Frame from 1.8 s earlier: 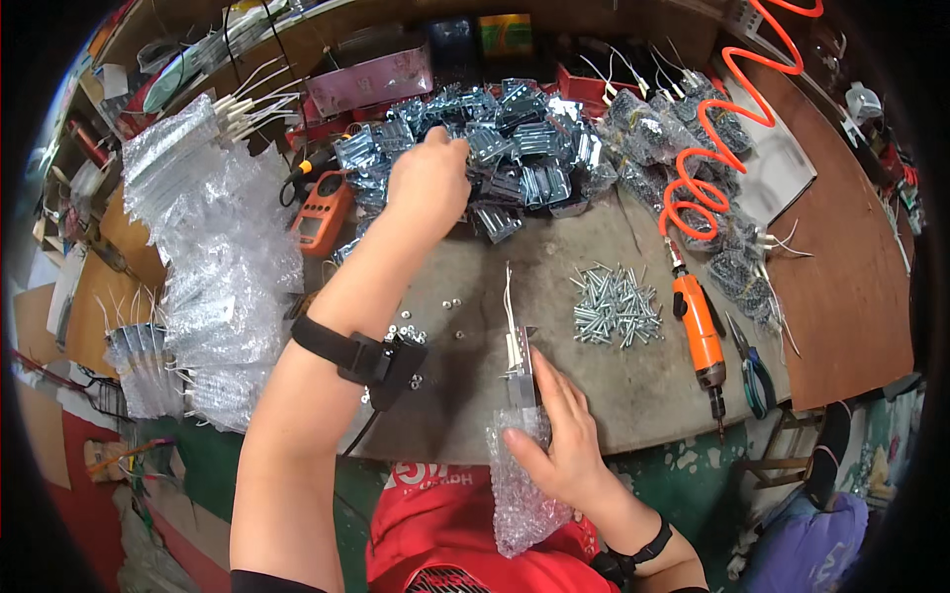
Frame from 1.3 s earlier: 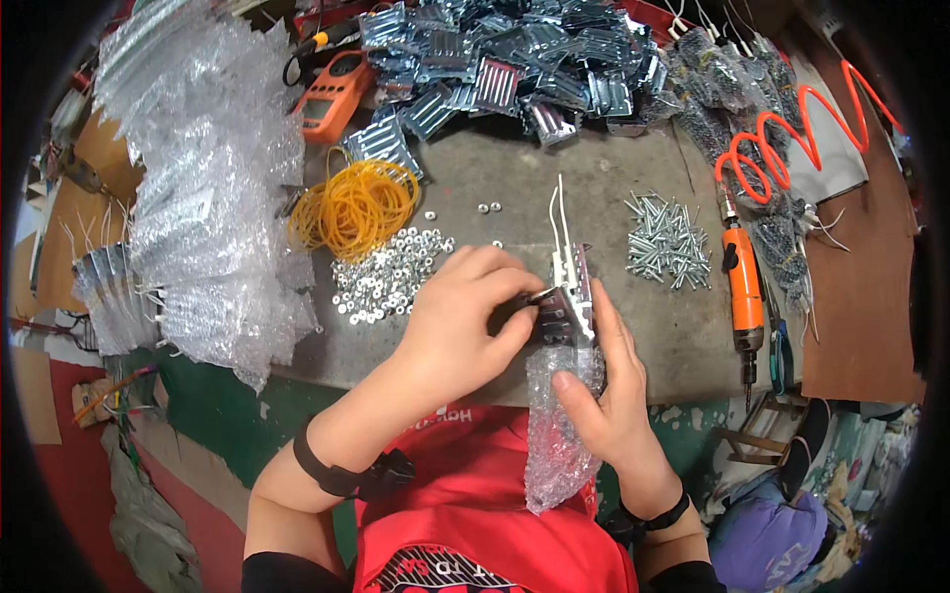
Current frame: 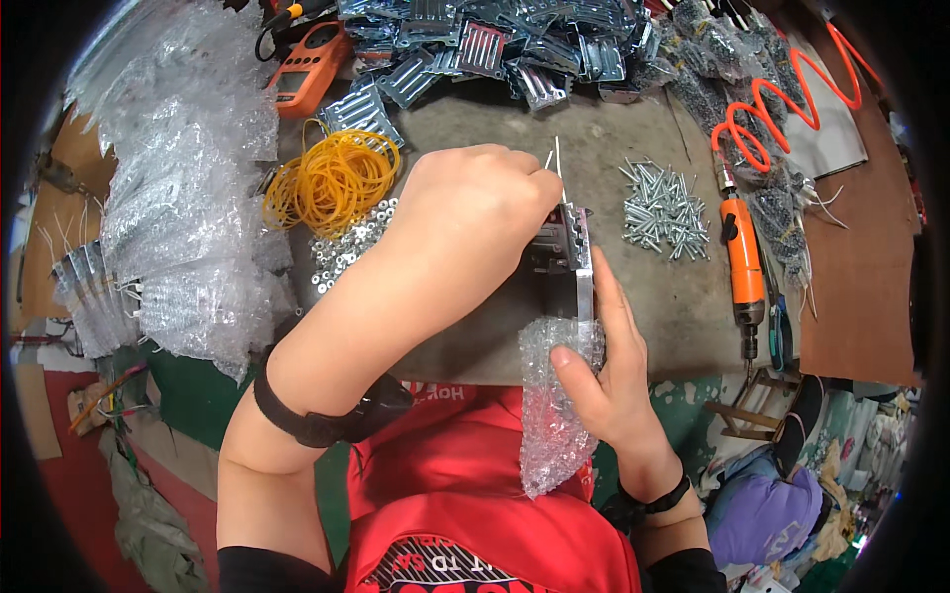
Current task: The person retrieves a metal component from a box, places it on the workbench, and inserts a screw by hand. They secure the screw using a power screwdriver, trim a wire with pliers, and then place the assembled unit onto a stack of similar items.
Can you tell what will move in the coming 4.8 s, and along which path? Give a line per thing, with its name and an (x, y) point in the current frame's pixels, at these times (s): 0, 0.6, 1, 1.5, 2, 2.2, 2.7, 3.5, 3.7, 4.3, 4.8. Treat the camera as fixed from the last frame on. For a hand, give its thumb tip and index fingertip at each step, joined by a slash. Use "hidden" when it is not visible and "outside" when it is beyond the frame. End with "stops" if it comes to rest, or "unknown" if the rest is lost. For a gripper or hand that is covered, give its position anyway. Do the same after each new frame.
ribbed metal bracket: (555, 242) (562, 240) (557, 245) (571, 266) (560, 269) stops
wired metal element in bubble wrap: (567, 353) (566, 352) (557, 354) (559, 356) (548, 363) stops
orange power screwdriver with coiled hose: (742, 259) (742, 259) (742, 259) (743, 254) (799, 296) (744, 310) (709, 306) (699, 303) stops
small silver nut: (485, 214) (485, 214) (485, 214) (485, 214) (485, 214) (485, 214) (485, 214) (485, 214) (492, 243) (483, 263) (483, 263)
left hand: (527, 210)/(531, 196) (533, 219)/(541, 201) (548, 323)/(545, 258) (567, 364)/(594, 300) (547, 368)/(547, 295) (542, 367)/(539, 289) (543, 369)/(536, 290) (541, 343)/(534, 292) (480, 237)/(486, 219) (474, 191)/(478, 179) (468, 235)/(468, 222)
right hand: (561, 351)/(596, 253) (562, 354)/(600, 255) (542, 361)/(593, 257) (733, 297)/(769, 255) (814, 310)/(774, 248) (771, 296)/(745, 256) (737, 296)/(721, 263) (741, 290)/(714, 250) stops

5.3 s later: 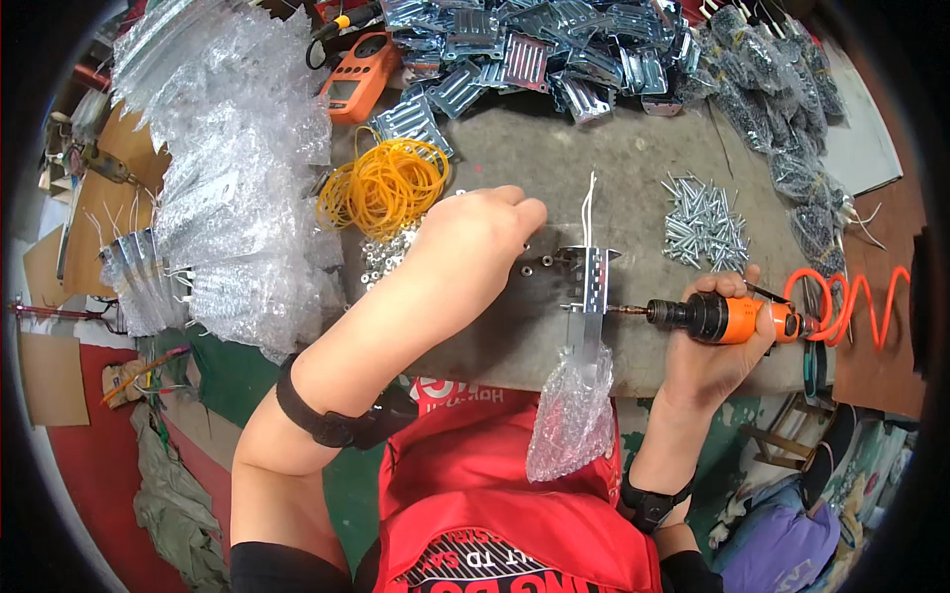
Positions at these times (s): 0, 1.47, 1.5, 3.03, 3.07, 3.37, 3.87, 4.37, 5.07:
ribbed metal bracket: (591, 279) (591, 279) (591, 279) (590, 290) (590, 290) (589, 293) (540, 282) (558, 271) (525, 277)
wired metal element in bubble wrap: (580, 371) (580, 371) (580, 371) (578, 377) (579, 376) (578, 381) (541, 382) (563, 379) (532, 385)
small silver nut: hidden (562, 302) (568, 306) (579, 306) (580, 306) (580, 309) hidden hidden hidden
left hand: (514, 243)/(518, 235) (539, 306)/(539, 290) (547, 311)/(547, 297) (570, 327)/(563, 317) (571, 327)/(563, 318) (571, 329)/(563, 321) (520, 320)/(513, 312) (524, 296)/(503, 295) (506, 312)/(500, 306)
right hand: (768, 309)/(752, 272) (768, 311)/(750, 274) (767, 311)/(750, 274) (774, 324)/(758, 297) (774, 324)/(759, 297) (773, 329)/(759, 300) (752, 315)/(736, 293) (732, 304)/(713, 281) (725, 297)/(712, 280)

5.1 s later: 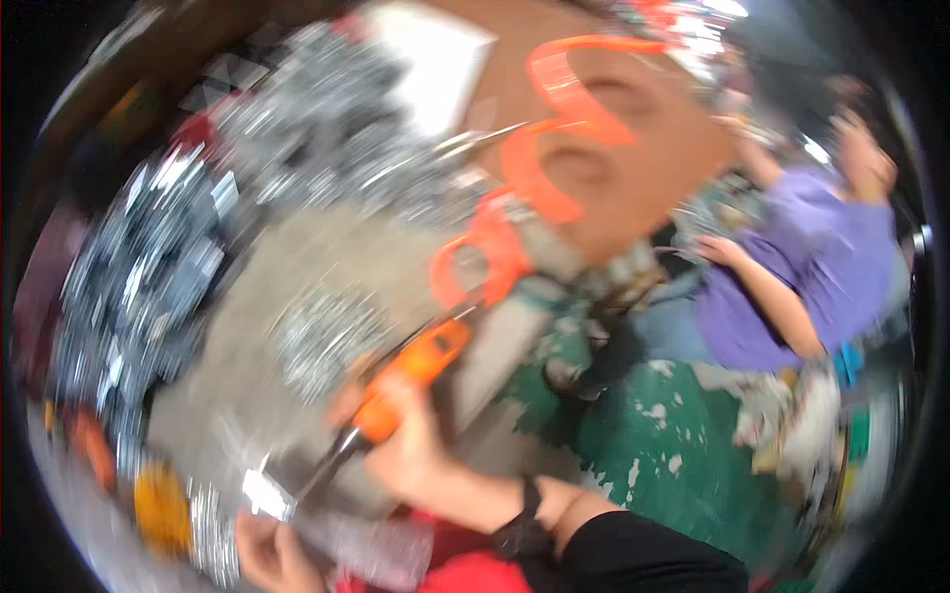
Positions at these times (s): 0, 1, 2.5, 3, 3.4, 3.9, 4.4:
ribbed metal bracket: (269, 494) (294, 480) (320, 482) (324, 471) (328, 476) (331, 474) (291, 501)
wired metal element in bubble wrap: (353, 540) (355, 520) (369, 526) (379, 519) (381, 523) (384, 521) (354, 545)
orange power screwdriver with coiled hose: (398, 388) (420, 375) (432, 372) (431, 367) (431, 373) (427, 372) (405, 387)
left hand: (286, 520)/(279, 520) (336, 515)/(296, 493) (292, 517)/(281, 506) (325, 509)/(309, 512) (324, 511)/(309, 512) (333, 511)/(310, 505) (309, 530)/(285, 513)
right hand: (387, 375)/(371, 369) (415, 349)/(398, 331) (422, 342)/(405, 335) (425, 335)/(403, 332) (424, 338)/(406, 334) (419, 339)/(399, 335) (385, 377)/(378, 370)

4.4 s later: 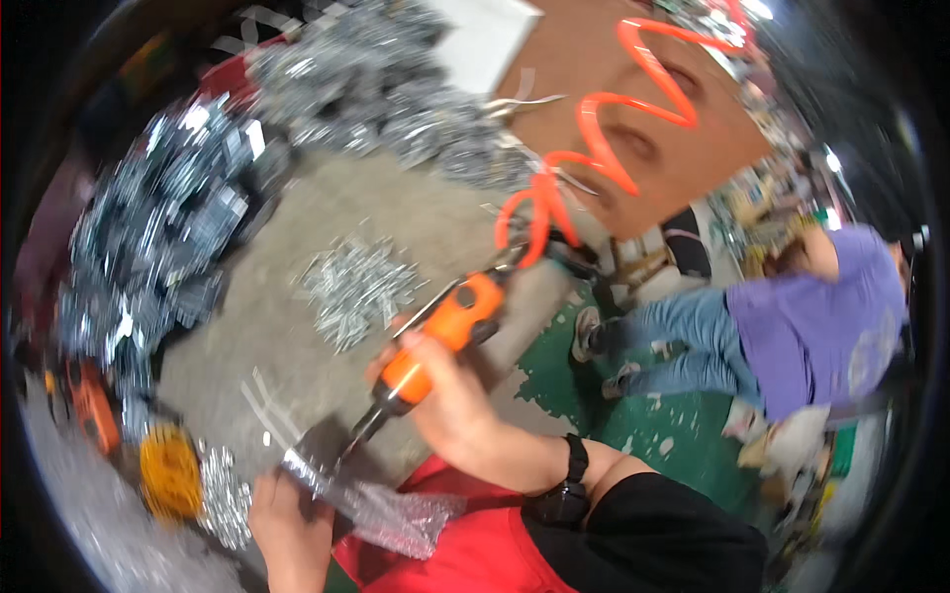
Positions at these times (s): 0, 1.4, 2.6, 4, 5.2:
wired metal element in bubble wrap: (371, 508) (377, 487) hidden (378, 499) (325, 488)
orange power screwdriver with coiled hose: (433, 344) (432, 340) (432, 344) (432, 340) (490, 243)
left hand: (325, 494)/(301, 477) (307, 486)/(302, 461) (311, 486)/(308, 460) (320, 489)/(310, 465) (331, 511)/(290, 457)
right hand: (415, 333)/(405, 327) (400, 335)/(391, 326) (397, 334)/(390, 336) (391, 344)/(385, 342) (472, 273)/(483, 213)

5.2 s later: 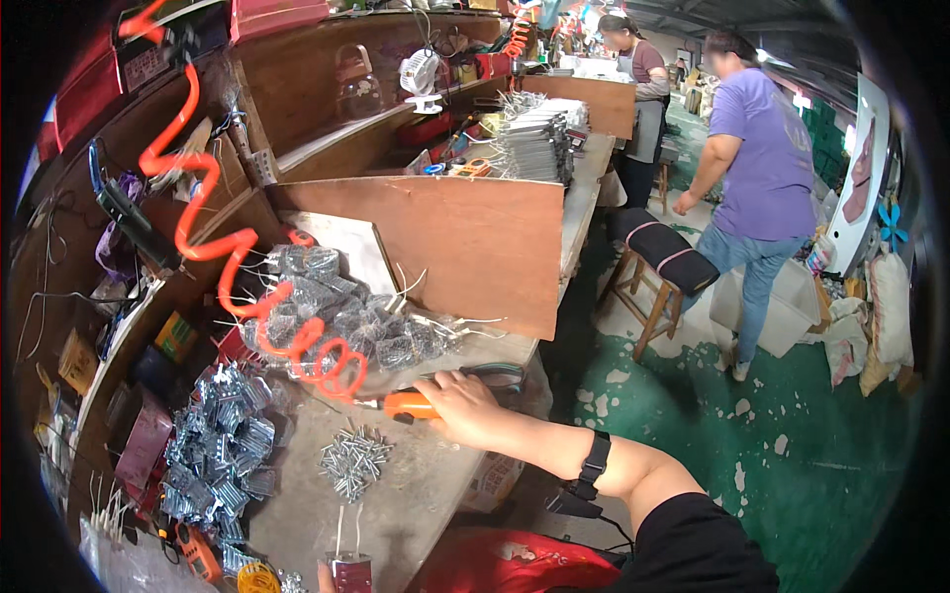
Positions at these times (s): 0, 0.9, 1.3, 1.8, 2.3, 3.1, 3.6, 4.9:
ribbed metal bracket: (352, 574) (369, 573) (368, 574) (375, 570) (375, 557) stops
wired metal element in bubble wrap: (352, 587) hidden hidden hidden (364, 586) outside stops
teal-handled pliers: (490, 377) (468, 373) (577, 338) (678, 320) (497, 365) (427, 514) (404, 540) (462, 375)
left hand: outside/(325, 567) outside/(339, 575) outside/(349, 585) outside/(353, 592) outside/(347, 586) (391, 586)/(367, 586) outside/(367, 590) (387, 592)/(358, 570)
right hand: (430, 426)/(418, 382) (498, 389)/(484, 353) (587, 340)/(562, 336) (678, 316)/(664, 306) (513, 376)/(482, 344) (466, 518)/(419, 501) (448, 532)/(395, 511) (456, 385)/(448, 359)

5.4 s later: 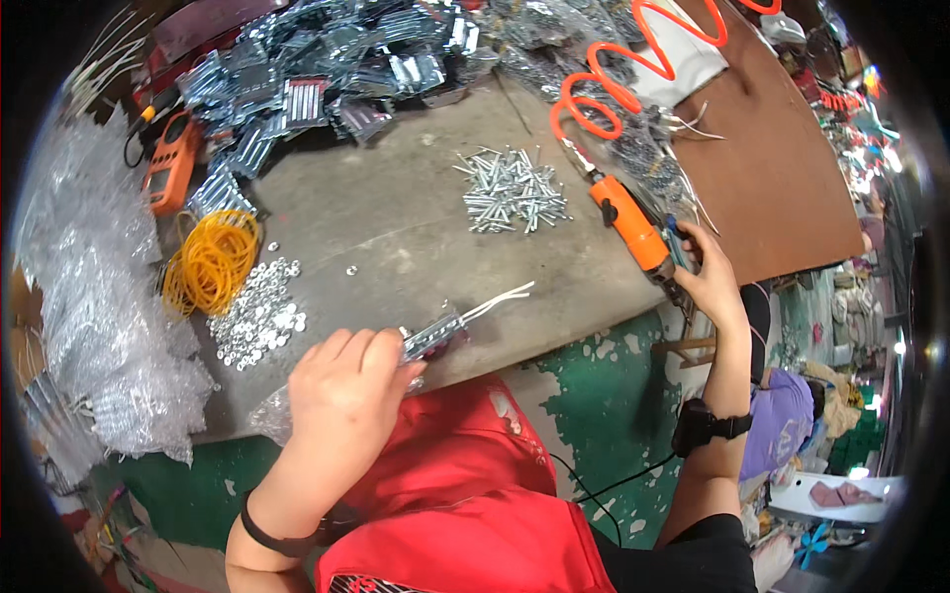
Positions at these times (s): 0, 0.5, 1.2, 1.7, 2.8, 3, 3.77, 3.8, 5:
ribbed metal bracket: (436, 337) (411, 342) (386, 286) (394, 288) (396, 284) (396, 286) (393, 291) (393, 292) hidden
wired metal element in bubble wrap: (356, 377) (336, 379) (377, 385) (388, 393) (396, 394) (396, 396) (397, 400) (397, 400) hidden
orange power screwdriver with coiled hose: (631, 225) (631, 225) (671, 236) (485, 327) (358, 368) (356, 371) (339, 387) (337, 388) (352, 284)
teal-handled pliers: (675, 240) (687, 236) hidden hidden hidden hidden hidden hidden (737, 251)
left hand: (407, 374)/(394, 345) (383, 374)/(369, 347) (379, 332)/(357, 309) (385, 327)/(370, 298) (393, 322)/(373, 298) (397, 322)/(376, 303) (393, 328)/(372, 311) (393, 329)/(371, 311) (340, 327)/(339, 299)
right hand: (679, 269)/(685, 224) (696, 258)/(699, 216) (670, 239)/(630, 192) (591, 331)/(498, 209) (407, 394)/(391, 262) (414, 408)/(407, 248) (389, 447)/(393, 293) (388, 448)/(392, 294) (297, 310)/(312, 277)

